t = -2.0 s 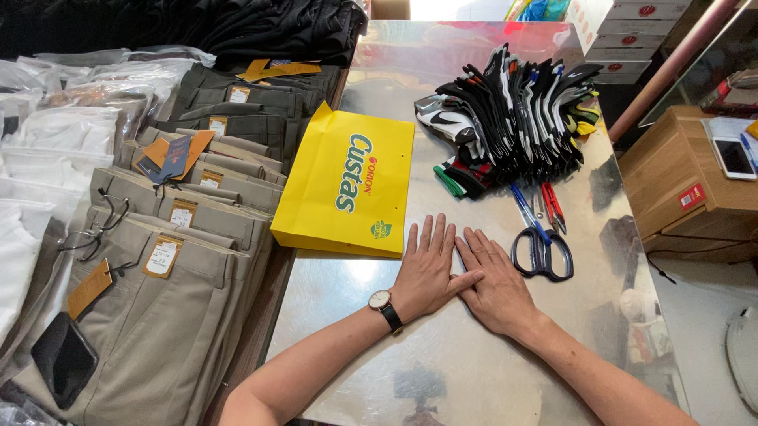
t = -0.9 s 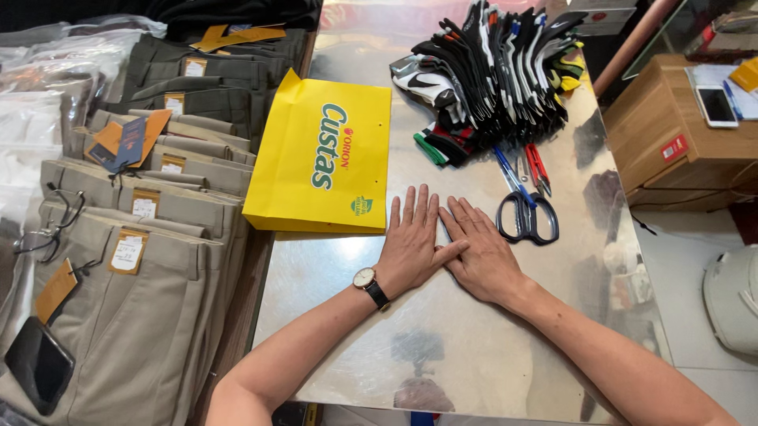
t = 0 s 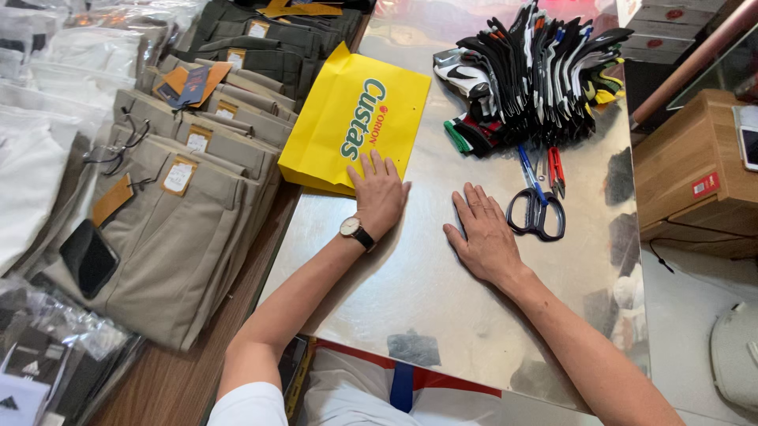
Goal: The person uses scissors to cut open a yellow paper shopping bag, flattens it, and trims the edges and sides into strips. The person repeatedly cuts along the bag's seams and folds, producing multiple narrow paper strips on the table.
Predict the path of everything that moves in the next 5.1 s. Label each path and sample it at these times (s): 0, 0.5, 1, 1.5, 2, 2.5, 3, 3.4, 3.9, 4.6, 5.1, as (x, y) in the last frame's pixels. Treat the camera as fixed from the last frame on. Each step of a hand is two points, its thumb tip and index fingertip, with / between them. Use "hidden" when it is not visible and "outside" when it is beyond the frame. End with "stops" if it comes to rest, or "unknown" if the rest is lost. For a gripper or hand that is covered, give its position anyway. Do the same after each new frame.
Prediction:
yellow Custas paper bag: (355, 122) (346, 183) (331, 202) (361, 197) (386, 171) (414, 131) (355, 124) (351, 147) (360, 169) (306, 143) (396, 158)
dark-handled scissors: (535, 199) (535, 199) (535, 199) (535, 199) (535, 199) (535, 199) (535, 199) (535, 199) (535, 199) (535, 199) (541, 217)
left hand: (408, 184)/(387, 154) (357, 240)/(351, 245) (408, 246)/(373, 189) (431, 214)/(421, 152) (403, 168)/(427, 151) (349, 187)/(330, 141) (375, 149)/(369, 104) (395, 159)/(391, 112) (427, 227)/(420, 182) (360, 183)/(342, 134) (443, 201)/(430, 149)
right hand: (447, 228)/(457, 193) (457, 166)/(448, 170) (427, 162)/(430, 165) (452, 174)/(462, 175) (457, 169)/(477, 151) (462, 185)/(480, 170) (414, 263)/(423, 223) (501, 187)/(516, 154) (464, 241)/(487, 195) (540, 209)/(554, 196) (541, 233)/(564, 199)

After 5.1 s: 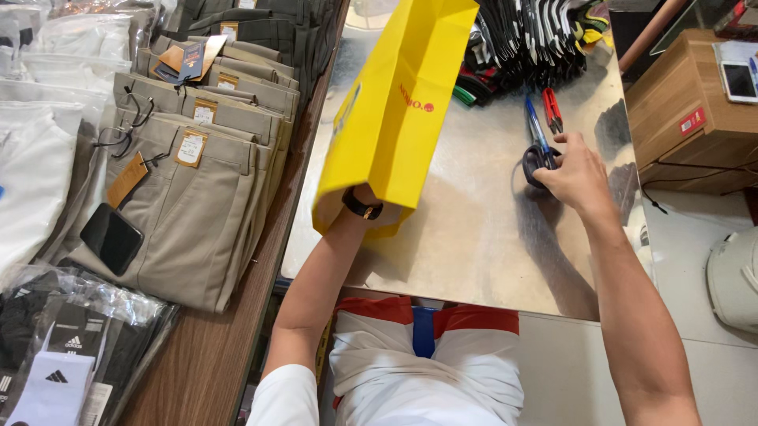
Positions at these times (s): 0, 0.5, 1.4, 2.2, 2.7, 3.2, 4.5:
yellow Custas paper bag: (391, 112) (424, 123) (422, 132) (419, 142) (413, 144) (404, 131) (446, 110)
dark-handled scissors: (540, 155) (602, 216) (565, 257) (622, 248) (622, 253) (555, 263) (650, 304)
left hand: (442, 152)/(424, 100) (462, 162)/(443, 108) (470, 221)/(465, 163) (355, 150)/(382, 131) (341, 155)/(374, 135) (484, 215)/(464, 193) (485, 195)/(486, 195)
right hand: (541, 175)/(561, 139) (601, 255)/(569, 210) (604, 257)/(512, 244) (585, 224)/(514, 220) (571, 228)/(504, 225) (501, 233)/(463, 239) (526, 234)/(474, 183)

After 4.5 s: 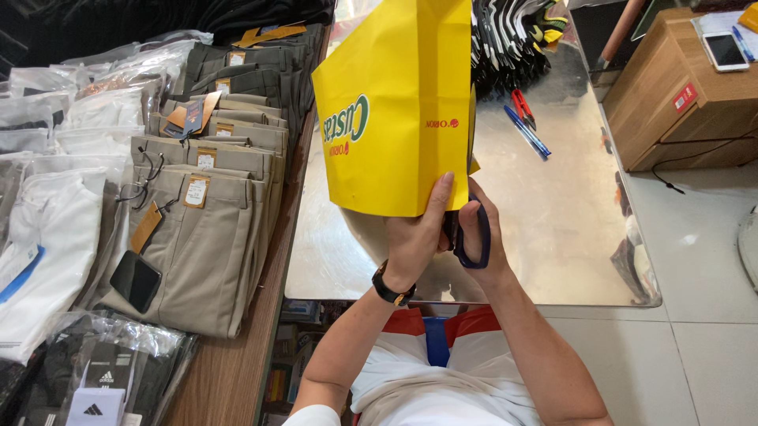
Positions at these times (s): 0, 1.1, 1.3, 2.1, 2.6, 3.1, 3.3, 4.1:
yellow Custas paper bag: (397, 112) (408, 134) (406, 140) (397, 153) (393, 167) (398, 161) (402, 167) (391, 162)
dark-handled scissors: (470, 201) (498, 171) (493, 173) (530, 224) (512, 207) (507, 212) (512, 212) (513, 214)
left hand: (446, 182)/(450, 183) (456, 234)/(451, 214) (448, 234)/(442, 214) (327, 174)/(336, 163) (316, 187)/(335, 181) (314, 184)/(335, 173) (320, 186)/(339, 176) (308, 175)/(340, 165)
right hand: (481, 208)/(441, 175) (501, 172)/(456, 150) (497, 174)/(454, 152) (577, 228)/(493, 235) (551, 201)/(478, 213) (538, 237)/(481, 219) (536, 235)/(485, 216) (540, 242)/(487, 212)

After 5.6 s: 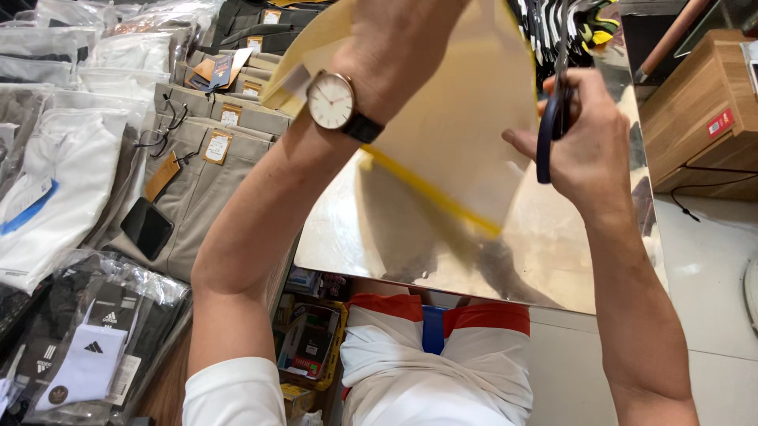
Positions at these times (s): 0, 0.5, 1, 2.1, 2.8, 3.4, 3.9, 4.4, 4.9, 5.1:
yellow Custas paper bag: hidden (432, 84) (463, 97) (450, 87) (463, 130) (413, 109) (415, 89) (392, 90) (414, 102) (435, 92)
dark-handled scissors: (554, 104) (633, 101) (597, 97) (560, 177) (518, 204) (530, 178) (479, 165) stops
right hand: (509, 136)/(557, 93) (606, 107)/(645, 82) (564, 96)/(597, 66) (550, 163)/(546, 156) (499, 204)/(515, 162) (542, 203)/(548, 165) (390, 117)/(388, 82) (436, 143)/(416, 116) (437, 162)/(432, 129) (424, 115)/(422, 93)

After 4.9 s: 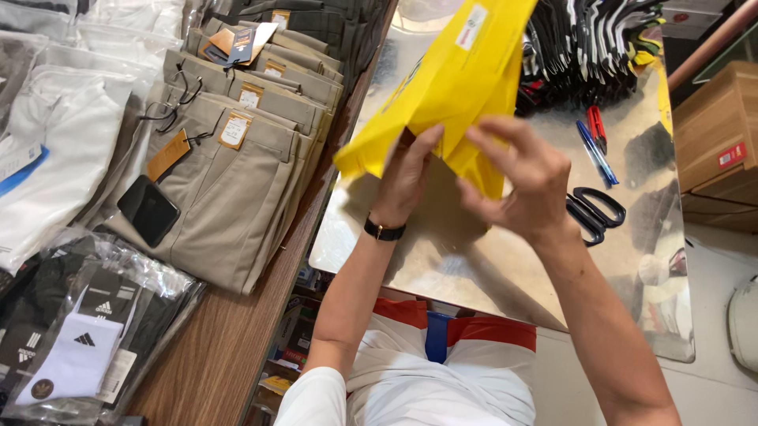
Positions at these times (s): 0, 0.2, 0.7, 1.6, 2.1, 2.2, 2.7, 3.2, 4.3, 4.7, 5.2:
yellow Custas paper bag: (450, 101) (480, 96) (479, 91) (481, 96) (431, 115) (428, 116) (433, 120) (479, 137) (474, 144) (473, 149) (471, 151)
dark-handled scissors: (585, 208) (585, 208) (585, 208) (585, 208) (585, 208) (565, 199) (597, 222) (571, 297) (610, 271) (597, 267) (586, 277)
left hand: (438, 128)/(441, 104) (451, 119)/(457, 104) (455, 127)/(461, 113) (462, 121)/(460, 128) (402, 137)/(396, 119) (404, 153)/(399, 135) (428, 156)/(431, 140) (500, 174)/(511, 163) (517, 197)/(526, 223) (505, 212)/(514, 243) (499, 223)/(501, 254)
right hand: (471, 170)/(474, 136) (467, 120)/(471, 96) (474, 111)/(473, 97) (466, 121)/(476, 105) (564, 196)/(572, 178) (576, 219)/(581, 192) (590, 229)/(618, 183) (550, 303)/(497, 278) (543, 245)/(511, 261) (528, 237)/(501, 263) (518, 243)/(492, 260)

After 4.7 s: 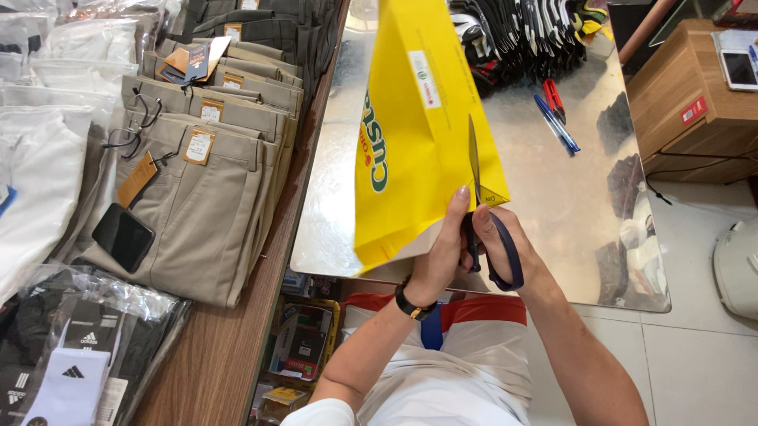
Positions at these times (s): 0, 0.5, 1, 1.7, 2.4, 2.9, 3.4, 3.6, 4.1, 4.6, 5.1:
yellow Custas paper bag: (420, 136) (419, 138) (425, 135) (430, 147) (433, 171) (436, 178) (432, 178) (432, 181) (433, 190) (445, 203) (475, 201)
dark-handled scissors: (483, 215) (478, 223) (484, 225) (484, 203) (481, 190) (477, 158) (469, 141) (466, 140) (471, 148) (476, 137) (492, 150)
left hand: (460, 193)/(474, 221) (456, 204)/(464, 234) (463, 222)/(467, 242) (465, 238)/(469, 232) (464, 250)/(463, 249) (460, 263)/(471, 251) (467, 264)/(466, 257) (464, 265)/(464, 254) (451, 267)/(461, 249) (465, 289)/(472, 269) (469, 294)/(471, 287)
right hand: (484, 213)/(467, 244) (477, 221)/(458, 242) (484, 222)/(459, 230) (477, 206)/(458, 202) (464, 183)/(462, 168) (458, 151)/(448, 151) (459, 127)/(447, 132) (453, 126)/(444, 134) (464, 139)/(458, 142) (464, 127)/(466, 138) (487, 118)/(454, 146)

